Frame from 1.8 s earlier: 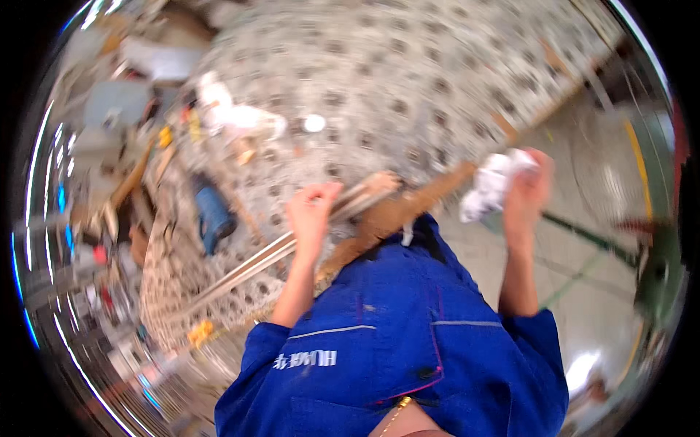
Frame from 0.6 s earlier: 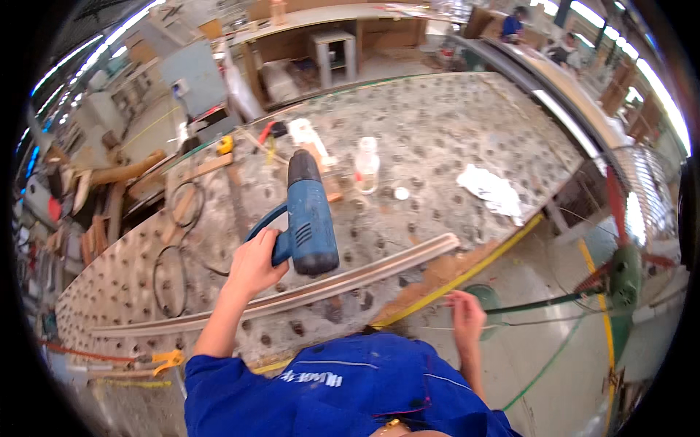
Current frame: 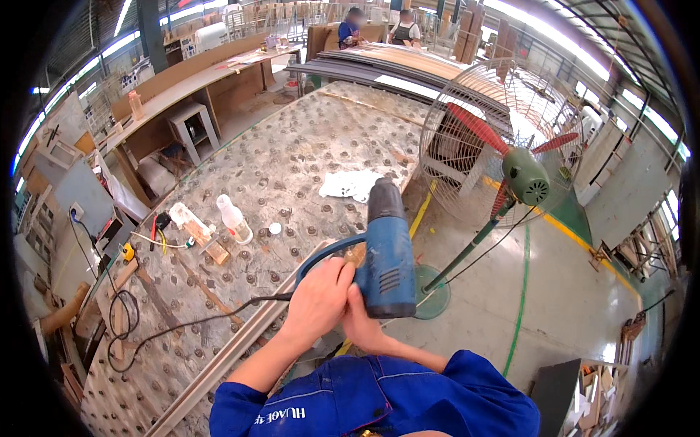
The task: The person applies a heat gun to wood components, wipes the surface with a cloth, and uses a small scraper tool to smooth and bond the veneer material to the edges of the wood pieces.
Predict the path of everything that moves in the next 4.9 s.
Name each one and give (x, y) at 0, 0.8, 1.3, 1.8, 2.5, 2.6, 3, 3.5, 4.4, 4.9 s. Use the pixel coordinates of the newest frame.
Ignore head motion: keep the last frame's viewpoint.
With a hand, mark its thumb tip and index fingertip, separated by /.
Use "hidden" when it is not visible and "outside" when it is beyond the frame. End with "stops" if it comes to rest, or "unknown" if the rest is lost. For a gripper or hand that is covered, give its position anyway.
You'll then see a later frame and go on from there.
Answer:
blue heat gun: (385, 257) (475, 267) (460, 277) (448, 265) (449, 264) (448, 263) (442, 261) (459, 259) (433, 264) (431, 264)
left hand: (347, 293)/(352, 265) (212, 331)/(212, 324) (283, 307)/(284, 299) (422, 280)/(427, 282) (434, 286)/(429, 283) (434, 286)/(430, 282) (427, 286)/(424, 283) (351, 216)/(358, 222) (349, 205)/(354, 214) (348, 209)/(354, 218)
right hand: (345, 292)/(336, 289) (496, 282)/(482, 274) (456, 308)/(450, 301) (435, 298)/(428, 296) (435, 306)/(448, 302) (435, 306)/(448, 302) (432, 302)/(442, 301) (454, 299)/(455, 295) (429, 308)/(434, 304) (428, 307)/(432, 303)

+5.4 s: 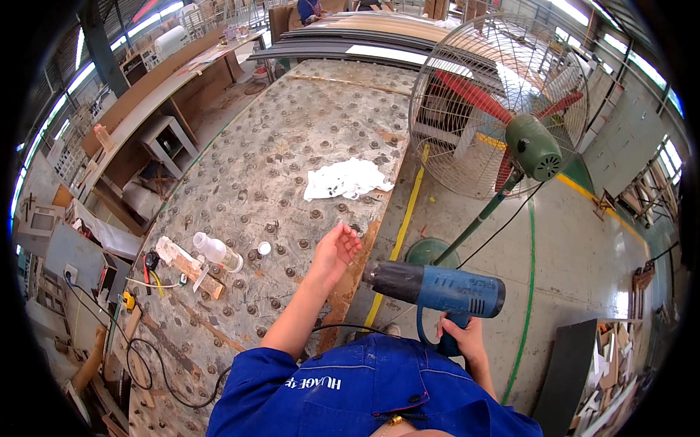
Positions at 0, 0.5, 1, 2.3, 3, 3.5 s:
blue heat gun: (442, 291) (439, 290) (433, 288) (399, 276) (394, 271) (407, 268)
left hand: (338, 222)/(347, 232) (329, 221)/(335, 232) (314, 225)/(321, 233) (315, 276)/(304, 265) (324, 271)/(313, 258) (332, 263)/(319, 253)
right hand: (442, 321)/(445, 316) (440, 322)/(443, 313) (436, 321)/(440, 315) (403, 300)/(409, 296) (401, 297)/(406, 290) (409, 292)/(415, 285)

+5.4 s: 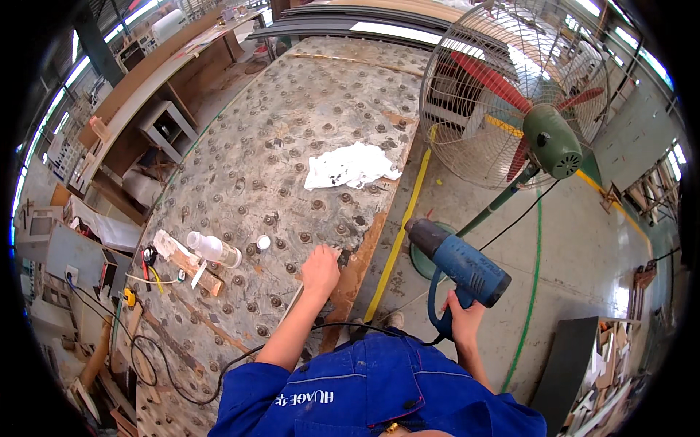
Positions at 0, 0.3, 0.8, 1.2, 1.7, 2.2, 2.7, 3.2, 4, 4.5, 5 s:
blue heat gun: (459, 263) (467, 261) (452, 264) (425, 276) (412, 274) (410, 276) (411, 273) (410, 273) (431, 267) (444, 265) (449, 264)
left hand: (335, 257)/(327, 253) (336, 255)/(327, 253) (336, 253)/(327, 252) (295, 270)/(294, 260) (319, 276)/(306, 264) (325, 282)/(310, 260) (325, 282)/(310, 260) (329, 277)/(313, 255) (332, 266)/(316, 246) (333, 265)/(324, 251) (334, 262)/(326, 256)
right hand: (451, 292)/(453, 295) (457, 292)/(461, 289) (448, 299)/(450, 292) (428, 306)/(431, 303) (417, 304)/(418, 303) (415, 305)/(416, 304) (415, 304)/(416, 303) (414, 304)/(416, 302) (429, 298)/(431, 293) (441, 295)/(443, 292) (443, 296)/(446, 295)

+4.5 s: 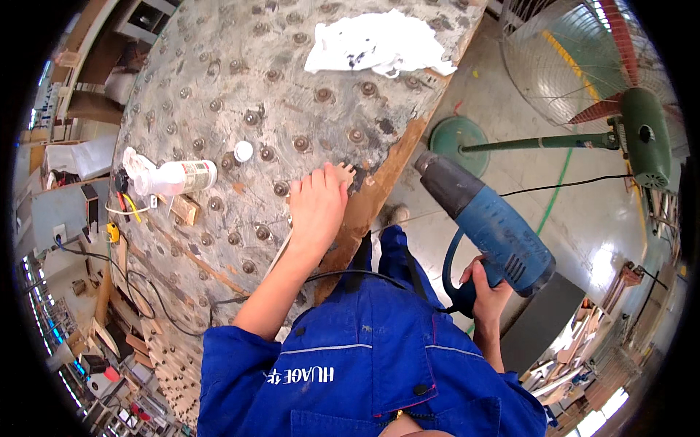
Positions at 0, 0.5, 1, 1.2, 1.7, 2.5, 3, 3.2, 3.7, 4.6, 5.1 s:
blue heat gun: (489, 224) (497, 230) (518, 240) (518, 243) (523, 256) (524, 252) (525, 253) (523, 254) (523, 261) (500, 249) (452, 263)
left hand: (340, 187)/(329, 166) (343, 180)/(331, 171) (345, 174)/(333, 167) (346, 174)/(334, 167) (345, 171)/(333, 166) (345, 172)/(332, 168) (344, 173)/(332, 168) (344, 172)/(332, 165) (345, 172)/(332, 168) (306, 187)/(298, 166) (318, 220)/(301, 187)
right hand: (474, 264)/(477, 259) (477, 269)/(480, 268) (487, 274)/(497, 266) (486, 278)/(496, 268) (494, 285)/(498, 282) (491, 283)/(501, 274) (493, 284)/(499, 279) (492, 284)/(498, 279) (492, 289)/(498, 284) (481, 289)/(486, 281) (445, 301)/(443, 298)

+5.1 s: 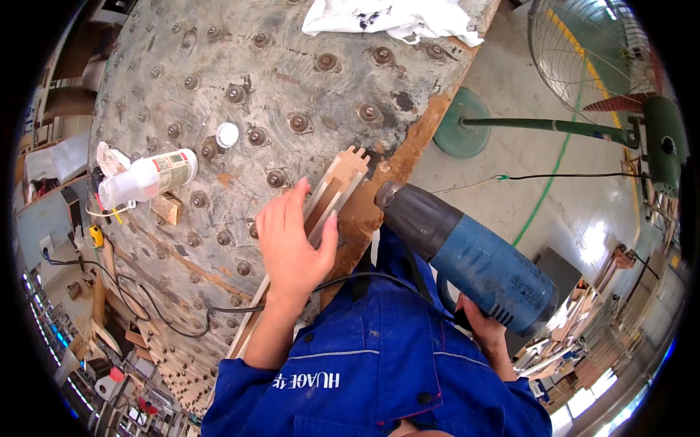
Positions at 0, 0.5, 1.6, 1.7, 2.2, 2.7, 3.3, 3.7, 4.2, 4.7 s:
blue heat gun: (470, 257) (464, 260) (468, 264) (476, 262) (504, 240) (508, 240) (508, 246) (519, 249) (534, 244) (540, 238)
left hand: (325, 218)/(302, 180) (333, 211)/(313, 169) (337, 190)/(325, 157) (337, 186)/(326, 155) (343, 178)/(328, 162) (346, 159)/(332, 152) (344, 161)/(343, 143) (345, 163)/(344, 145) (346, 159)/(346, 144) (350, 161)/(347, 150)
right hand: (462, 298)/(462, 295) (462, 302)/(460, 304) (460, 303)/(458, 308) (462, 300)/(460, 306) (486, 284)/(487, 277) (497, 290)/(492, 271) (498, 295)/(491, 279) (505, 297)/(501, 275) (516, 290)/(513, 266) (522, 277)/(520, 258)

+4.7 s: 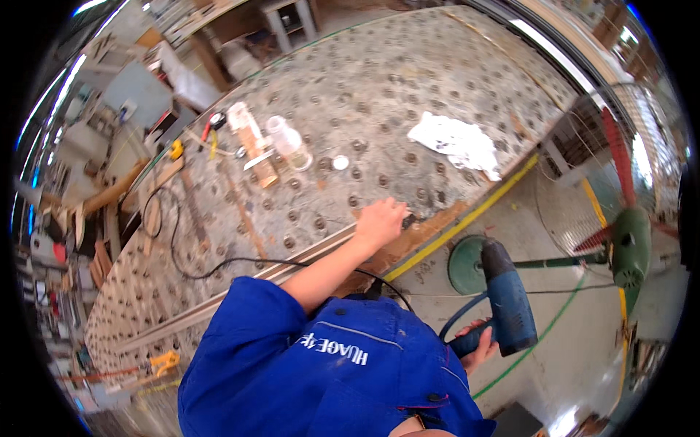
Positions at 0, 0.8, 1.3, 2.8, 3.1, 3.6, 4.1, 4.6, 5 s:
blue heat gun: (506, 299) (508, 303) (522, 302) (219, 186) stops
small metal scraper blade: (258, 160) (258, 160) (258, 160) (258, 160) (258, 160) (262, 161) (267, 158) (240, 119) (253, 124)
left hand: (399, 215)/(399, 209) (401, 212)/(402, 205) (384, 246)/(388, 230) (196, 266)/(193, 264) (199, 269)/(195, 268) (207, 272)/(199, 263) (203, 279)/(197, 274) (206, 292)/(202, 288) (209, 294)/(206, 291)
right hand: (488, 328)/(489, 318) (492, 331)/(493, 321) (508, 331)/(501, 318) (218, 190)/(211, 202) (225, 206)/(230, 218) (266, 158)/(264, 153) (271, 161)/(272, 152) (249, 117)/(249, 117) (262, 128)/(261, 126)

